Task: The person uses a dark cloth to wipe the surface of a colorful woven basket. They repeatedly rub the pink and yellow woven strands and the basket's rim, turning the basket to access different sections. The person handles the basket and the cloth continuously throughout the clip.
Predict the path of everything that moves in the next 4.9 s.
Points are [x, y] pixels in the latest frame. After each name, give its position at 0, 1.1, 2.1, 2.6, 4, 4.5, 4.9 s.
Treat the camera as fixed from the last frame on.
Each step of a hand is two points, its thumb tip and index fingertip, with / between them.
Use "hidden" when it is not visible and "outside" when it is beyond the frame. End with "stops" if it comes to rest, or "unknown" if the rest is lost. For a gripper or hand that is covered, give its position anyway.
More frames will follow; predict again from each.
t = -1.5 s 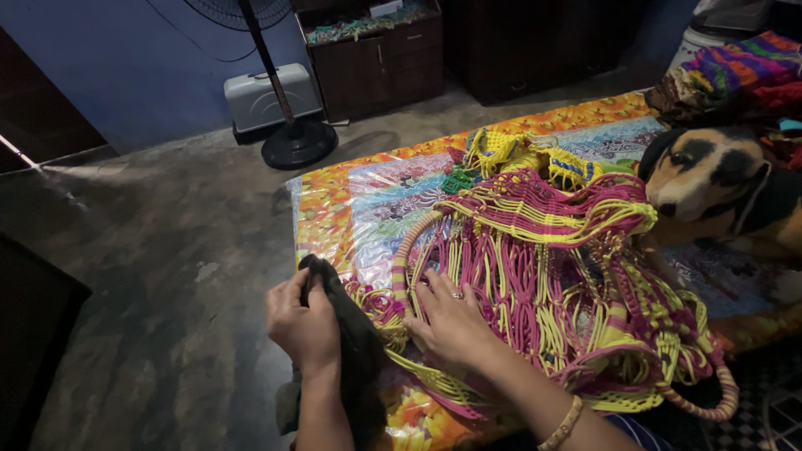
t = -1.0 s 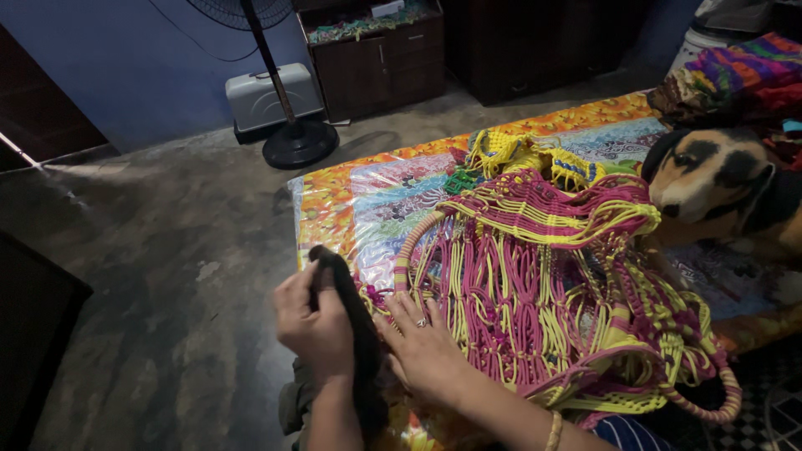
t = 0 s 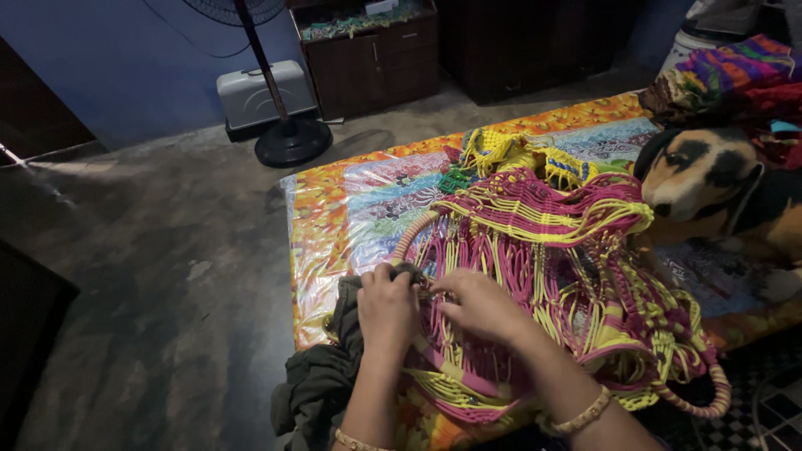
dark green cloth: [328, 366] [347, 384] [353, 387] [325, 389] [343, 346] [346, 343] [348, 341]
pink and yellow woven macrame basket: [545, 282] [541, 279] [538, 280] [538, 282] [529, 271] [545, 225] [541, 180]
left hand: [417, 288]/[407, 280] [475, 370]/[481, 365] [506, 386]/[506, 379] [432, 362]/[444, 355] [282, 278]/[274, 272] [294, 274]/[285, 269] [300, 276]/[290, 273]
right hand: [442, 313]/[435, 294] [448, 318]/[439, 284] [446, 317]/[435, 284] [445, 319]/[436, 283] [421, 317]/[422, 279] [586, 212]/[581, 173] [680, 183]/[647, 180]

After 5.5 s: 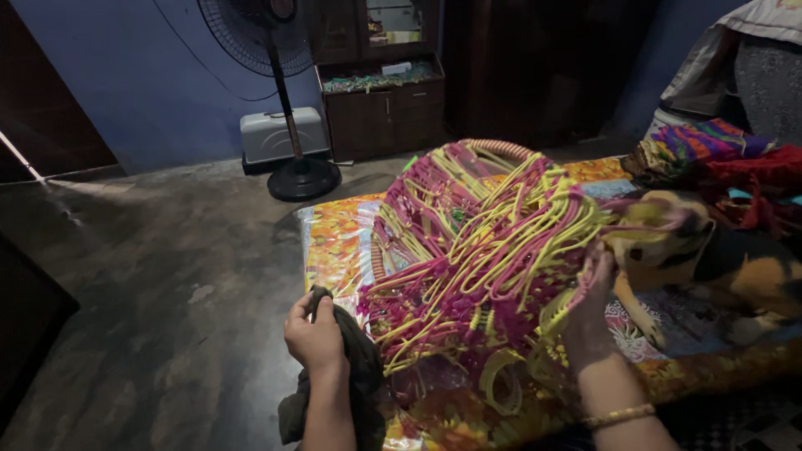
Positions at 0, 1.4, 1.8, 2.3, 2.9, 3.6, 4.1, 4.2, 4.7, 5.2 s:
pink and yellow woven macrame basket: [489, 257] [462, 301] [464, 300] [468, 298] [472, 299] [473, 296] [472, 301] [474, 300] [476, 301] [483, 299]
left hand: [325, 297]/[313, 294] [329, 299]/[318, 294] [338, 300]/[326, 296] [340, 299]/[328, 295] [340, 300]/[329, 296] [339, 301]/[327, 296] [352, 302]/[339, 296] [360, 304]/[348, 295] [345, 305]/[331, 291] [354, 301]/[343, 286]
right hand: [604, 254]/[594, 236] [498, 279]/[517, 230] [466, 332]/[444, 273] [472, 311]/[460, 287] [570, 256]/[579, 244] [541, 257]/[536, 231] [463, 298]/[474, 260] [460, 291]/[473, 263] [496, 318]/[519, 338] [486, 367]/[475, 346]

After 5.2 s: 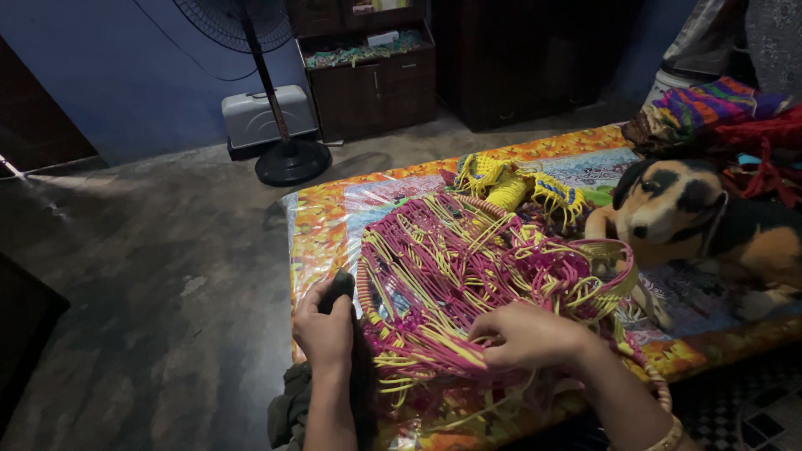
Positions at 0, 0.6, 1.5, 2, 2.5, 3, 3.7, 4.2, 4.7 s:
dark green cloth: [361, 366] [362, 366] [312, 386] [314, 385] [347, 372] [349, 366] [354, 365] [407, 327] [405, 326]
pink and yellow woven macrame basket: [476, 288] [480, 291] [488, 294] [489, 295] [493, 293] [498, 289] [499, 290] [508, 285] [508, 285]
left hand: [341, 296]/[328, 279] [342, 296]/[329, 280] [386, 316]/[386, 300] [386, 308]/[384, 289] [445, 310]/[450, 302] [409, 305]/[411, 297] [444, 320]/[446, 311] [402, 284]/[405, 283] [385, 278]/[394, 280]
right hand: [480, 361]/[470, 337] [449, 412]/[441, 407] [434, 425]/[438, 416] [424, 380]/[436, 349] [430, 419]/[438, 388] [424, 427]/[433, 370] [432, 421]/[440, 367] [431, 339]/[448, 314] [436, 306]/[425, 306]

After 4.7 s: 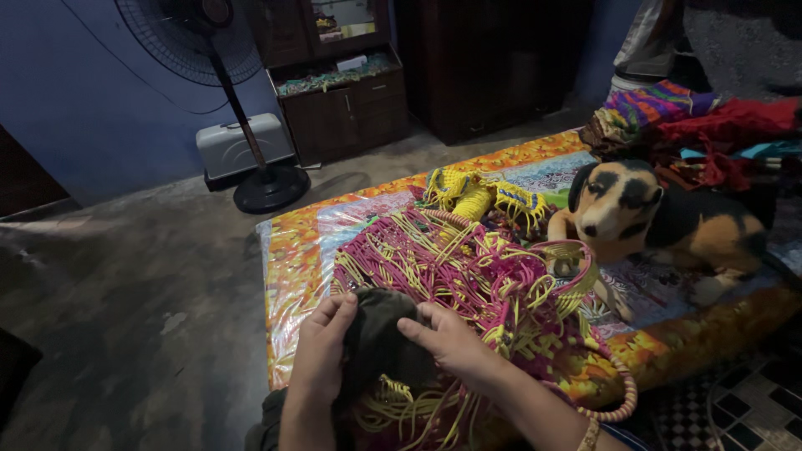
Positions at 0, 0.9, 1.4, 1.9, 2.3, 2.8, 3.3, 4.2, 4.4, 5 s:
dark green cloth: [373, 345] [352, 360] [345, 348] [359, 353] [369, 355] [381, 358] [354, 372] [344, 380] [343, 378] [299, 384]
left hand: [351, 299]/[361, 299] [282, 301]/[315, 290] [284, 309]/[298, 294] [335, 334]/[331, 309] [340, 344]/[346, 324] [365, 369]/[332, 293] [352, 333]/[352, 325] [347, 316]/[329, 304] [351, 319]/[333, 300] [359, 358]/[351, 357]
right hand: [403, 322]/[394, 323] [411, 314]/[389, 311] [405, 302]/[382, 306] [409, 309]/[403, 286] [420, 293]/[416, 273] [399, 315]/[399, 285] [406, 319]/[410, 291] [382, 413]/[376, 352] [385, 410]/[378, 353] [396, 403]/[377, 358]

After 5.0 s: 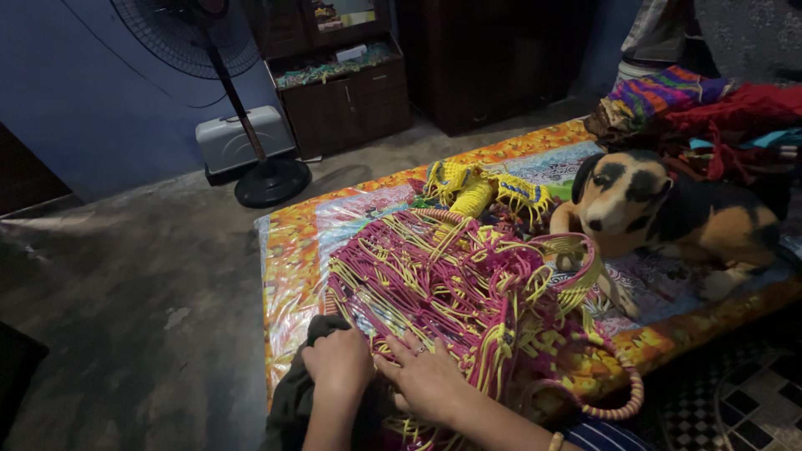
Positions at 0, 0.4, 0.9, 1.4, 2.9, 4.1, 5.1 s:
dark green cloth: [301, 382] [358, 395] [350, 380] [349, 391] [345, 386] [360, 385] [401, 393]
pink and yellow woven macrame basket: [459, 303] [460, 306] [458, 303] [457, 303] [458, 307] [423, 238] [428, 263]
left hand: [360, 355]/[353, 354] [353, 336]/[344, 332] [351, 311]/[329, 286] [334, 339]/[328, 332] [301, 319]/[303, 319] [335, 295]/[356, 277] [390, 304]/[411, 294]
right hand: [398, 400]/[379, 355] [396, 402]/[379, 355] [393, 404]/[379, 356] [398, 398]/[378, 354] [404, 408]/[382, 359] [431, 334]/[421, 322] [498, 296]/[469, 276]

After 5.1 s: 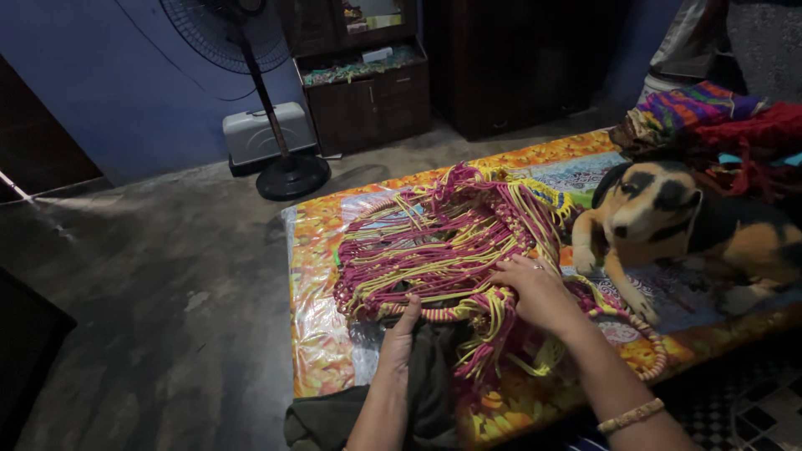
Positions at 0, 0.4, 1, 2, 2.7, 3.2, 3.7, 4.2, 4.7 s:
dark green cloth: [424, 382] [425, 386] [420, 388] [378, 375] [383, 381] [339, 398] [352, 404] [382, 364] [344, 404]
pink and yellow woven macrame basket: [457, 257] [459, 260] [466, 254] [469, 254] [475, 255] [472, 259] [470, 260] stops
left hand: [417, 295]/[436, 287] [425, 300]/[427, 286] [428, 304]/[432, 321] [343, 287]/[350, 289] [358, 295]/[345, 282] [392, 314]/[382, 298] [420, 326]/[417, 310] [364, 282]/[355, 274] [400, 309]/[393, 299]
right hand: [520, 296]/[492, 275] [463, 304]/[458, 284] [477, 309]/[468, 294] [467, 319]/[471, 298] [445, 300]/[431, 311] [447, 302]/[436, 311] [452, 293]/[436, 300] [450, 294]/[435, 303] [454, 295]/[438, 306]

